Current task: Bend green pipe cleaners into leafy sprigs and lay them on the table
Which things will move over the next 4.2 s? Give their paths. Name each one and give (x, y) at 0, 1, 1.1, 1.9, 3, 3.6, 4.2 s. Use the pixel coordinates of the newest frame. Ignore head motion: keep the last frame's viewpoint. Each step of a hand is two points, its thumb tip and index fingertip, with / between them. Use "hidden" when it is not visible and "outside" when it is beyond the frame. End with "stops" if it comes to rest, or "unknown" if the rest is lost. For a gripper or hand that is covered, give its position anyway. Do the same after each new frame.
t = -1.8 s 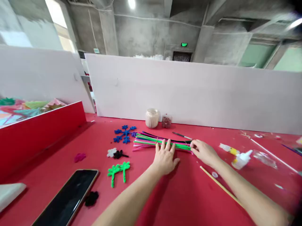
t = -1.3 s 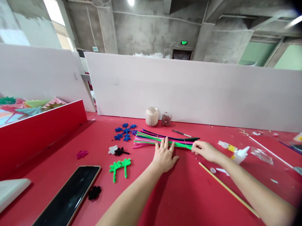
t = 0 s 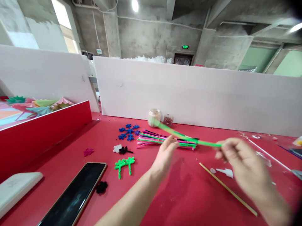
green pipe cleaner: hidden (174, 167) (175, 168) (175, 174) (162, 139) (172, 149) (188, 153)
left hand: (175, 144)/(174, 136) (168, 180)/(176, 207) (168, 181)/(176, 210) (168, 184)/(175, 206) (157, 168)/(164, 169) (163, 173)/(160, 188) (168, 186)/(171, 198)

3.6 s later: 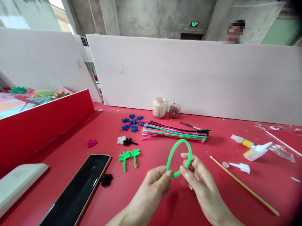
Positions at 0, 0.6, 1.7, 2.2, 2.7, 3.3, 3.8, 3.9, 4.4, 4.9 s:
green pipe cleaner: (181, 142) (201, 147) (189, 156) (192, 165) (192, 166) (189, 156) (190, 156) (190, 156) (188, 154) (189, 151)
left hand: (171, 169)/(168, 185) (177, 182)/(180, 195) (178, 185)/(172, 196) (176, 182)/(173, 198) (179, 186)/(174, 201) (175, 176)/(175, 190) (170, 183)/(173, 192) (170, 184)/(173, 191) (174, 179)/(173, 195) (175, 175)/(174, 192)
right hand: (181, 169)/(181, 166) (185, 162)/(181, 166) (199, 152)/(197, 155) (209, 146)/(210, 146) (206, 144)/(206, 148) (178, 168)/(180, 180) (177, 168)/(176, 178) (177, 169)/(176, 176) (176, 170)/(175, 176) (180, 166)/(183, 176)

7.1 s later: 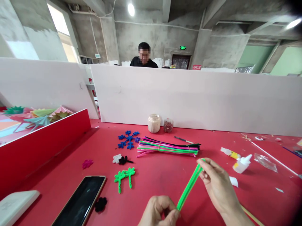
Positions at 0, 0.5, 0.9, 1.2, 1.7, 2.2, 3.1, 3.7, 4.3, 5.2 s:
green pipe cleaner: (190, 185) (179, 173) (171, 168) (172, 169) (170, 168) (166, 164) (163, 162) (172, 165) (171, 165) (163, 160)
white glue bottle with pointed nozzle: (242, 164) (242, 164) (242, 164) (244, 163) (237, 147) (193, 129) (176, 143) (151, 159) (145, 160) (144, 158)
left hand: (178, 211)/(174, 223) (174, 198)/(171, 212) (171, 194)/(167, 210) (171, 194)/(168, 208) (171, 191)/(167, 207) (168, 189)/(166, 203) (166, 186)/(165, 197) (165, 199)/(167, 208) (164, 198)/(167, 208) (162, 189)/(163, 203)
right hand: (199, 161)/(201, 165) (221, 168)/(221, 165) (238, 165)/(253, 161) (234, 164)/(243, 171) (226, 147)/(228, 151) (189, 137)/(189, 134) (173, 150)/(174, 142) (148, 167)/(148, 161) (146, 167)/(144, 161) (159, 165)/(154, 161)

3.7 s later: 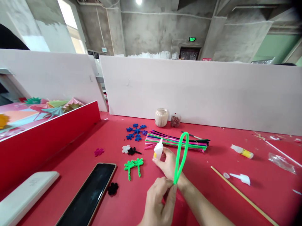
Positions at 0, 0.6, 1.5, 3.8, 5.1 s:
green pipe cleaner: (181, 157) (180, 157) (172, 152) (189, 156) (186, 156)
white glue bottle with pointed nozzle: (159, 150) (153, 151) (152, 149) hidden hidden
left hand: (174, 188)/(176, 196) (173, 187)/(175, 197) (171, 179)/(172, 192) unknown
right hand: (155, 158)/(156, 152) (153, 158)/(152, 152) (166, 156)/(161, 152) (187, 172)/(187, 177) (185, 173)/(186, 180)

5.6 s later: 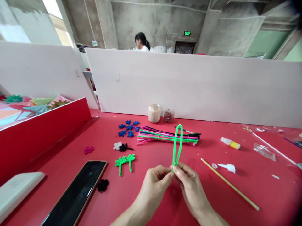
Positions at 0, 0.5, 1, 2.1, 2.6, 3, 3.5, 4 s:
green pipe cleaner: (177, 148) (177, 155) (184, 162) (174, 151) (173, 147) (172, 145) (173, 150) (177, 154)
left hand: (177, 172)/(177, 178) (176, 179)/(175, 191) (176, 186)/(175, 197) (169, 173)/(166, 185) (169, 173)/(168, 184) (164, 168)/(164, 176) (168, 173)/(166, 185) (173, 177)/(170, 191)
right hand: (175, 167)/(173, 171) (179, 160)/(177, 161) (191, 139)/(190, 140) (183, 123)/(182, 127) (169, 164)/(165, 161) (166, 156)/(165, 162) (174, 141)/(174, 144) (185, 129)/(184, 131)

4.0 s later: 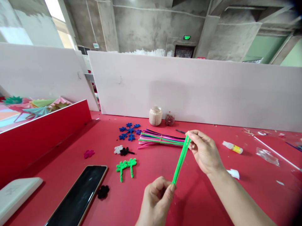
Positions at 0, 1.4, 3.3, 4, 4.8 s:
green pipe cleaner: (181, 159) (174, 190) (169, 205) (164, 189) (171, 199)
white glue bottle with pointed nozzle: hidden hidden (191, 152) (218, 148) (217, 149)
left hand: (177, 184)/(174, 199) (175, 161)/(181, 175) (173, 177)/(179, 187) (167, 164)/(171, 174) (176, 168)/(183, 178)
right hand: (189, 134)/(188, 135) (175, 155)/(176, 163) (190, 160)/(191, 152) (215, 151)/(218, 151) (183, 166)/(177, 163)

